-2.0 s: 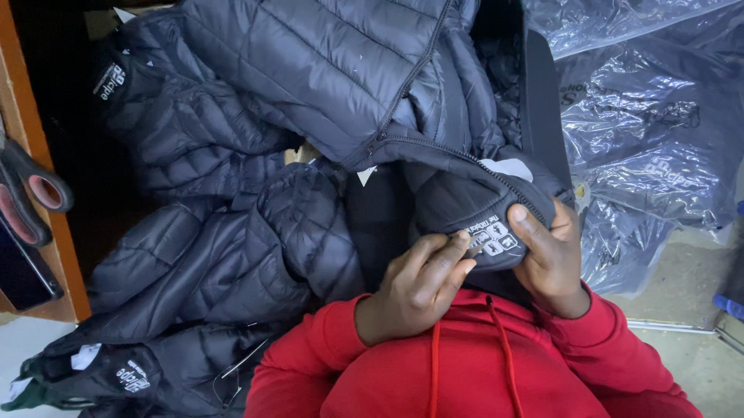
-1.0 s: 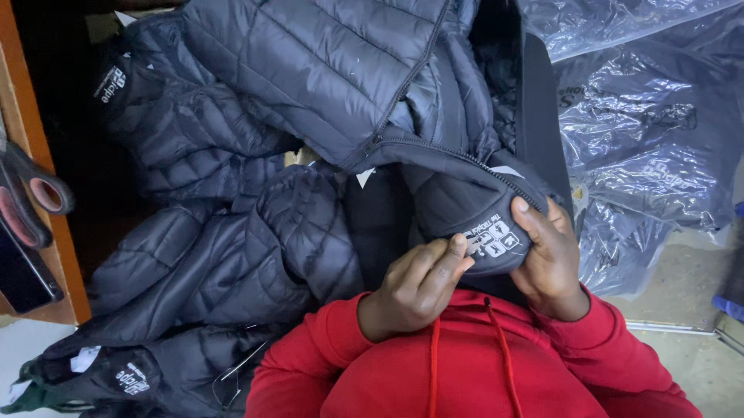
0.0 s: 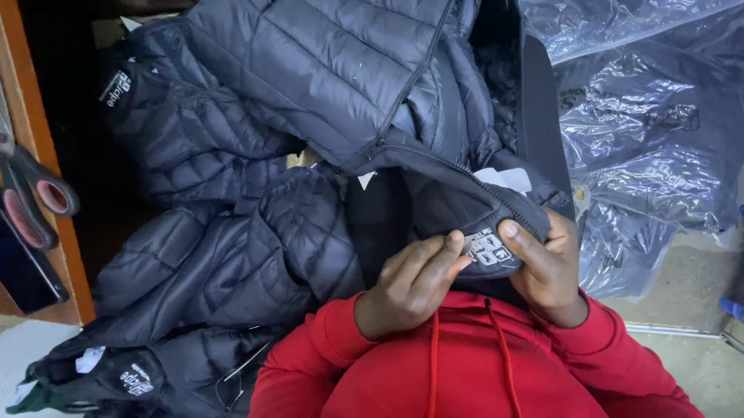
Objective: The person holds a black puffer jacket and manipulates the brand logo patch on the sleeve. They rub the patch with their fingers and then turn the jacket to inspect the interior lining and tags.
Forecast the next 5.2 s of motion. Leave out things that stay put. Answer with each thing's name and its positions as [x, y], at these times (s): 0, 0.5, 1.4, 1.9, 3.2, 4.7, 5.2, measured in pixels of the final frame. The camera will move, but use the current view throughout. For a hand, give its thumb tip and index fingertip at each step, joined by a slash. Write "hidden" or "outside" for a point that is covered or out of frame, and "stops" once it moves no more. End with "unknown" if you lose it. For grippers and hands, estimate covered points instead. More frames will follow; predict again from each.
black puffer jacket with white logo: [405, 107] [403, 108] [397, 107] [395, 110] [394, 112] [418, 125] [425, 129]
small metal razor blade: [468, 248] [471, 250] [468, 253] [464, 249] hidden [459, 263] [471, 273]
left hand: [469, 261]/[465, 241] [466, 258]/[470, 242] [464, 261]/[467, 243] [461, 258]/[466, 237] [481, 283]/[460, 176] [456, 278]/[451, 253] [462, 288]/[464, 264]
right hand: [513, 238]/[507, 231] [513, 236]/[512, 243] [526, 188]/[502, 200] [525, 185]/[502, 198] [503, 208]/[478, 208] [516, 257]/[505, 195] [514, 262]/[510, 212]

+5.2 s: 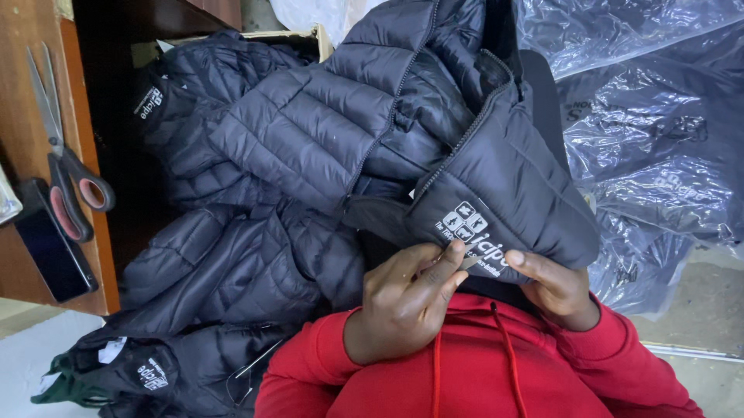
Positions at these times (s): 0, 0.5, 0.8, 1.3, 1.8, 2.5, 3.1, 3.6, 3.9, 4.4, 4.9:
small metal razor blade: [468, 262] [471, 261] [469, 259] [467, 258] [469, 259] [466, 256] [463, 246] [453, 245] stops
left hand: [460, 279]/[460, 252] [465, 275]/[463, 253] [460, 270]/[464, 254] [457, 271]/[461, 253] [460, 275]/[460, 252] [458, 270]/[461, 251] [436, 258]/[461, 243] [435, 252]/[455, 239] [433, 253]/[455, 240] [446, 252]/[458, 236] [440, 252]/[454, 243]
right hand: [512, 257]/[508, 211] [506, 262]/[499, 227] [508, 259]/[505, 219] [506, 261]/[505, 220] [507, 259]/[504, 209] [507, 260]/[509, 209] [494, 262]/[482, 215] [502, 259]/[486, 218] [503, 262]/[487, 219] [498, 251]/[477, 219] [520, 263]/[502, 235]

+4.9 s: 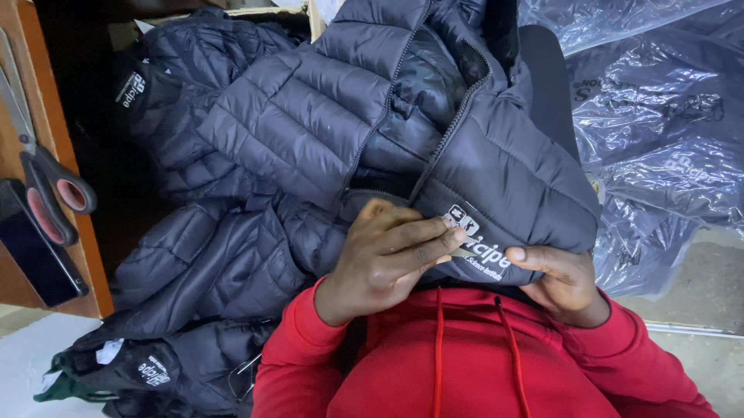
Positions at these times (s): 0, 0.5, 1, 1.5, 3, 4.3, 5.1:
small metal razor blade: [462, 252] [462, 249] [458, 245] [455, 246] [462, 245] [478, 265] [485, 263]
left hand: [446, 256]/[462, 247] [455, 255]/[466, 246] [446, 244]/[458, 247] [437, 243]/[459, 245] [436, 244]/[459, 246] [474, 280]/[470, 255] [471, 268]/[474, 255]
right hand: [528, 258]/[509, 229] [514, 257]/[495, 225] [503, 259]/[484, 228] [504, 264]/[489, 243] [507, 263]/[492, 242] [516, 254]/[508, 203] [519, 248]/[510, 191]

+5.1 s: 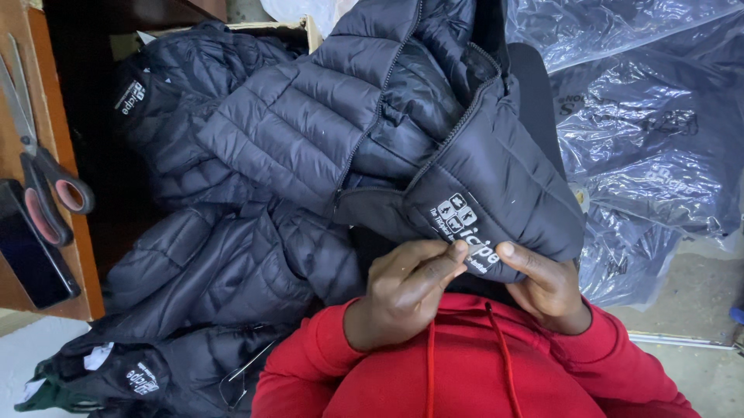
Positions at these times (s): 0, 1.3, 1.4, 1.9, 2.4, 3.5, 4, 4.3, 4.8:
small metal razor blade: [472, 261] [473, 261] [473, 261] [476, 264] [475, 266] [473, 260] [467, 269] [462, 269] [456, 269]
left hand: [460, 267]/[461, 252] [468, 276]/[466, 249] [467, 277]/[465, 249] [470, 280]/[468, 253] [469, 281]/[468, 253] [463, 273]/[464, 258] [457, 284]/[462, 262] [454, 284]/[458, 260] [451, 283]/[462, 266]
right hand: [505, 247]/[496, 194] [490, 259]/[501, 244] [495, 252]/[500, 241] [494, 260]/[499, 236] [504, 235]/[506, 189] [498, 236]/[498, 194] [495, 245]/[497, 201] [491, 247]/[493, 200] [497, 242]/[490, 213]

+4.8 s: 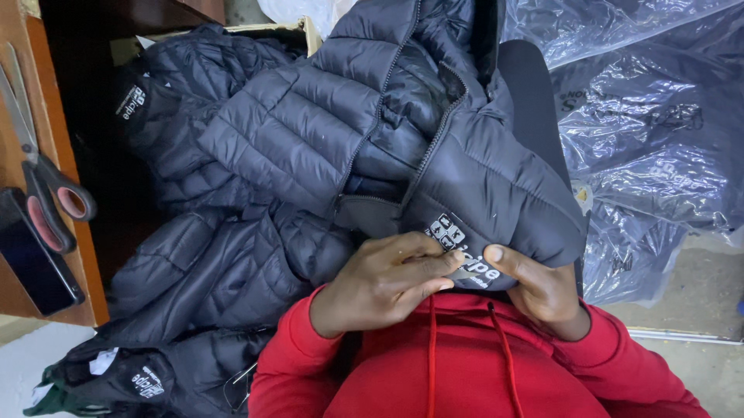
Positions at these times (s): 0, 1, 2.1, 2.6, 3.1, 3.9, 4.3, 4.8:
small metal razor blade: [457, 273] [458, 270] [462, 259] [461, 260] [461, 263] [463, 262] [464, 259] [467, 265]
left hand: [452, 287]/[463, 269] [451, 283]/[464, 265] [437, 272]/[459, 268] [435, 273]/[458, 263] [450, 275]/[465, 260] [442, 277]/[456, 266] [448, 274]/[461, 266] [456, 282]/[461, 263]
right hand: [498, 244]/[491, 215] [495, 242]/[485, 207] [486, 247]/[472, 219] [485, 248]/[473, 218] [488, 257]/[479, 230] [491, 253]/[480, 230] [491, 243]/[478, 222] [502, 237]/[491, 201]

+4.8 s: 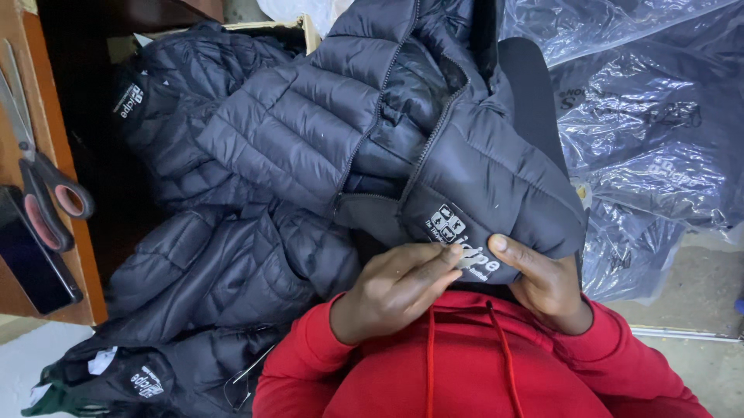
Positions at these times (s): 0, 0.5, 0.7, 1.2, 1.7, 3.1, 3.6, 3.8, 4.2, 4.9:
small metal razor blade: [466, 262] [472, 287] [471, 279] [474, 277] [485, 268] [468, 274] [469, 278] [467, 278] [469, 275] [461, 273]
left hand: [455, 280]/[460, 261] [461, 302]/[460, 276] [468, 292]/[464, 269] [470, 295]/[466, 268] [472, 291]/[475, 266] [442, 295]/[460, 279] [438, 296]/[463, 284] [435, 291]/[459, 280] [441, 291]/[464, 279] [436, 288]/[454, 277]
right hand: [501, 234]/[490, 198] [499, 254]/[494, 238] [497, 231]/[498, 198] [497, 227]/[492, 192] [498, 224]/[487, 198] [494, 239]/[491, 199] [492, 244]/[492, 205] [493, 247]/[494, 209] [494, 250]/[497, 215] [492, 258]/[499, 227]

